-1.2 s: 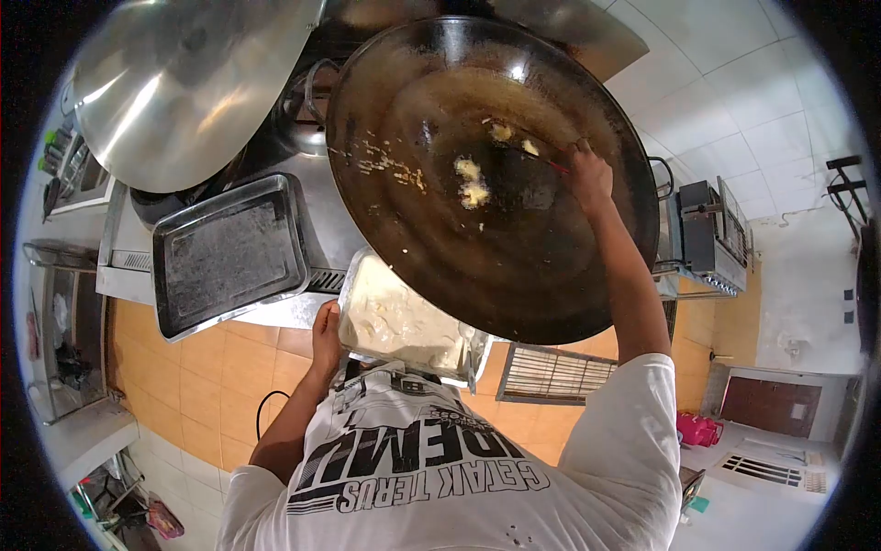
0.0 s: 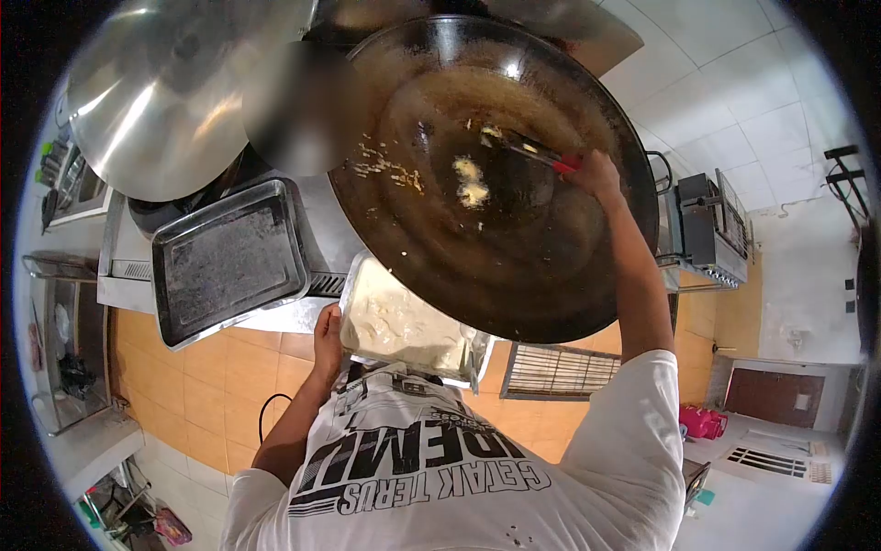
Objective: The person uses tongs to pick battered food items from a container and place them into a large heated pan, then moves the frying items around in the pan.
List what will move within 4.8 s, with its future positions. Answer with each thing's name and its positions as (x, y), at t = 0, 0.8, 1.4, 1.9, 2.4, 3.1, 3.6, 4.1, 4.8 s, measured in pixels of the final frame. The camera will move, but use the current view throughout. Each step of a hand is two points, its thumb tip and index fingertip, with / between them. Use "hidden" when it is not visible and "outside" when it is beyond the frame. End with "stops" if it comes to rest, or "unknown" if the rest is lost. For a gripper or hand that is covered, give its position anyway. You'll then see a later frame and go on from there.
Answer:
metal tongs with red handles: (534, 150) (570, 181) (624, 297) (615, 305) (589, 318) (610, 317) (628, 332) (580, 317) (553, 300)
small battered fritter: hidden (504, 139) (529, 147) stops
right hand: (564, 174)/(573, 158) (608, 226)/(620, 203) (618, 344)/(648, 334) (593, 364)/(630, 355) (564, 384)/(596, 373) (568, 377)/(596, 374) (575, 386)/(605, 388) (543, 382)/(582, 381) (530, 372)/(572, 365)

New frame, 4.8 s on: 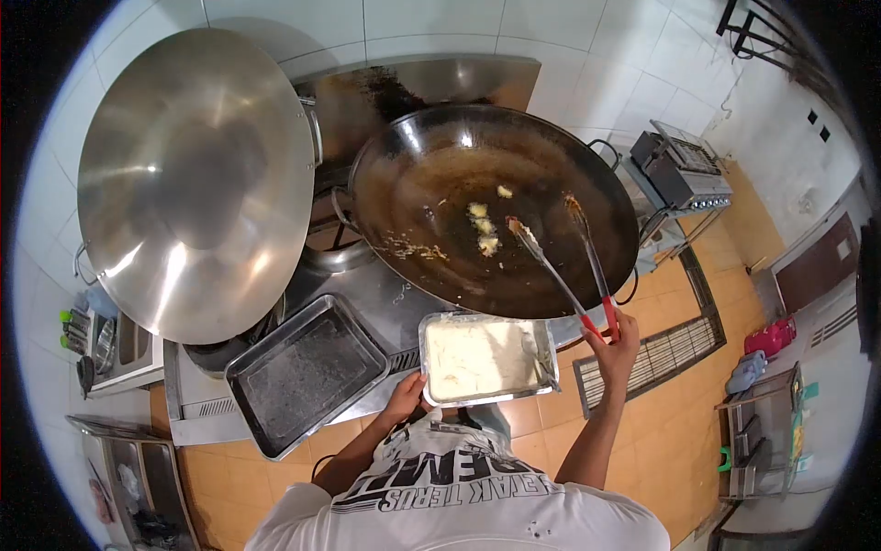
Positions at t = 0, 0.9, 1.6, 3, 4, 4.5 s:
metal tongs with red handles: (573, 271) (583, 275) (604, 259) (601, 250) (604, 254) (607, 259)
right hand: (586, 329)/(611, 307) (587, 331)/(612, 310) (619, 313)/(641, 286) (620, 307)/(643, 278) (624, 307)/(645, 279) (632, 308)/(647, 287)

